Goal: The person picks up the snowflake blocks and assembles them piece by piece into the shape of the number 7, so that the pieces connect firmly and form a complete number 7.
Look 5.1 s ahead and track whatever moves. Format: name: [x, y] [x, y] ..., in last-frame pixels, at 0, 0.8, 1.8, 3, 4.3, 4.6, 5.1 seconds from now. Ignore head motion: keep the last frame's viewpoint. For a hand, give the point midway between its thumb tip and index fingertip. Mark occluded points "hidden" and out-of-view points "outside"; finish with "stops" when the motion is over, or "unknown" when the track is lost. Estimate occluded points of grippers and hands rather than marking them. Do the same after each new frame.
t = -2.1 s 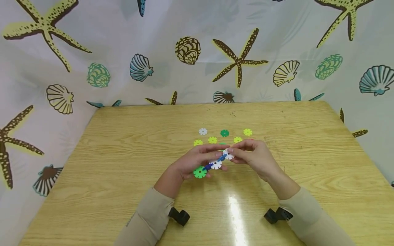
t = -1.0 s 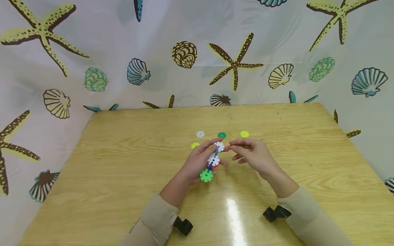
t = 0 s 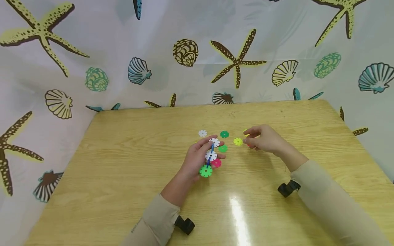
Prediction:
chain of interlocked snowflake blocks: [211, 156] [213, 158] [213, 159] [212, 159] [214, 161] [214, 161] [215, 165]
pink snowflake block: [251, 145] [250, 143] [249, 146] [247, 140] [224, 147] [224, 148] [225, 151]
left hand: [204, 137] [207, 138] [207, 140] [206, 139] [208, 141] [208, 141] [213, 144]
right hand: [229, 136] [235, 141] [234, 142] [232, 138] [213, 148] stops

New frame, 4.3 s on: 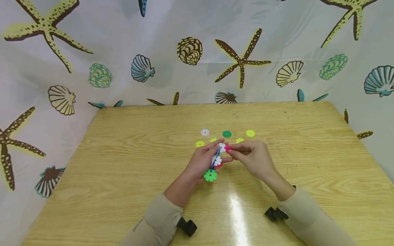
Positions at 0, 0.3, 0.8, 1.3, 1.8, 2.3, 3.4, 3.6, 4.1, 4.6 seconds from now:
right hand: [215, 148] [214, 148] [215, 148] [217, 146] [217, 146] [219, 143] [231, 130] [231, 130] [233, 130] [234, 132]

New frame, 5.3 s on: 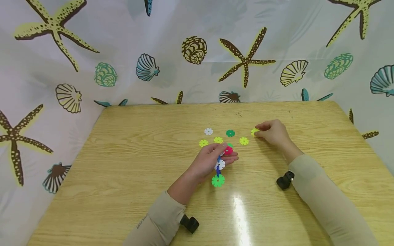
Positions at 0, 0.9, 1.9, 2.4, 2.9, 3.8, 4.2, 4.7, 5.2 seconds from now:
pink snowflake block: [228, 151] [228, 150] [228, 150] [228, 151] [230, 153] [232, 152] [231, 154] [227, 151] [220, 147]
yellow snowflake block: [255, 132] [253, 136] [237, 149] [235, 151] [236, 153] [236, 151] [236, 153] [232, 149] [230, 148]
right hand: [240, 130] [239, 132] [225, 144] [224, 146] [224, 148] [225, 146] [224, 148] [221, 145] [228, 135]

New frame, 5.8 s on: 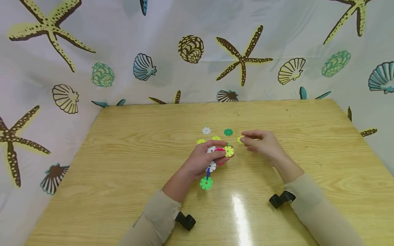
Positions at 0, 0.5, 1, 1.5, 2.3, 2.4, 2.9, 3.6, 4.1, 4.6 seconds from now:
yellow snowflake block: [240, 139] [240, 139] [242, 139] [242, 139] [242, 140] [242, 140] [241, 141] [238, 142] [233, 147] [231, 147]
right hand: [227, 135] [227, 134] [227, 137] [227, 138] [228, 136] [229, 136] [228, 137] [225, 140] [221, 145] [221, 147]

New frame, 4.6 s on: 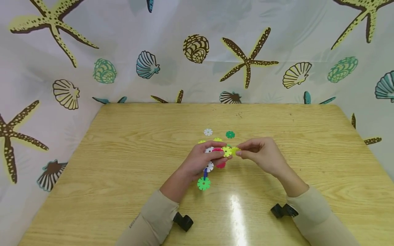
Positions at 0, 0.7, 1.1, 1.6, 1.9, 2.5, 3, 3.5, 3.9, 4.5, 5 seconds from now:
yellow snowflake block: [227, 151] [226, 149] [226, 150] [223, 147] [225, 149] [221, 149] stops
yellow snowflake block: [235, 151] [235, 149] [235, 149] [233, 147] [234, 148] [231, 147] stops
left hand: [213, 146] [213, 144] [212, 145] [209, 139] [209, 140] [206, 140] stops
right hand: [223, 149] [222, 147] [223, 146] [227, 143] [226, 139] [219, 132] [218, 131] [216, 134] [217, 132] [220, 130] [224, 132]

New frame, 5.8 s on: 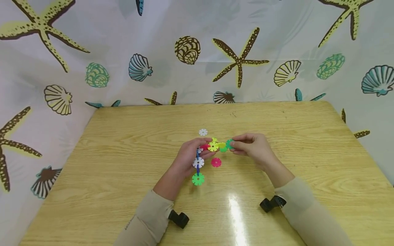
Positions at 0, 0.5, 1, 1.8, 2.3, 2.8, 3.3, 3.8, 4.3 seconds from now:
chain of interlocked snowflake blocks: [198, 163] [199, 163] [200, 164] [203, 165] [195, 181] [194, 181] [191, 178] stops
pink snowflake block: [205, 147] [205, 147] [208, 147] [208, 148] [199, 161] [197, 161] [193, 158] stops
yellow snowflake block: [213, 146] [213, 146] [215, 147] [217, 147] [207, 159] [205, 159] [201, 156] stops
yellow snowflake block: [222, 145] [222, 145] [223, 146] [224, 145] [214, 155] [212, 154] [208, 151] stops
dark green snowflake block: [230, 144] [230, 145] [229, 147] [230, 144] [221, 153] [219, 152] [214, 148] stops
left hand: [198, 138] [199, 139] [201, 139] [201, 138] [203, 146] [202, 145] [197, 143] stops
right hand: [219, 140] [218, 141] [218, 142] [219, 139] [209, 148] [210, 145] [210, 137] [209, 142] [210, 145]

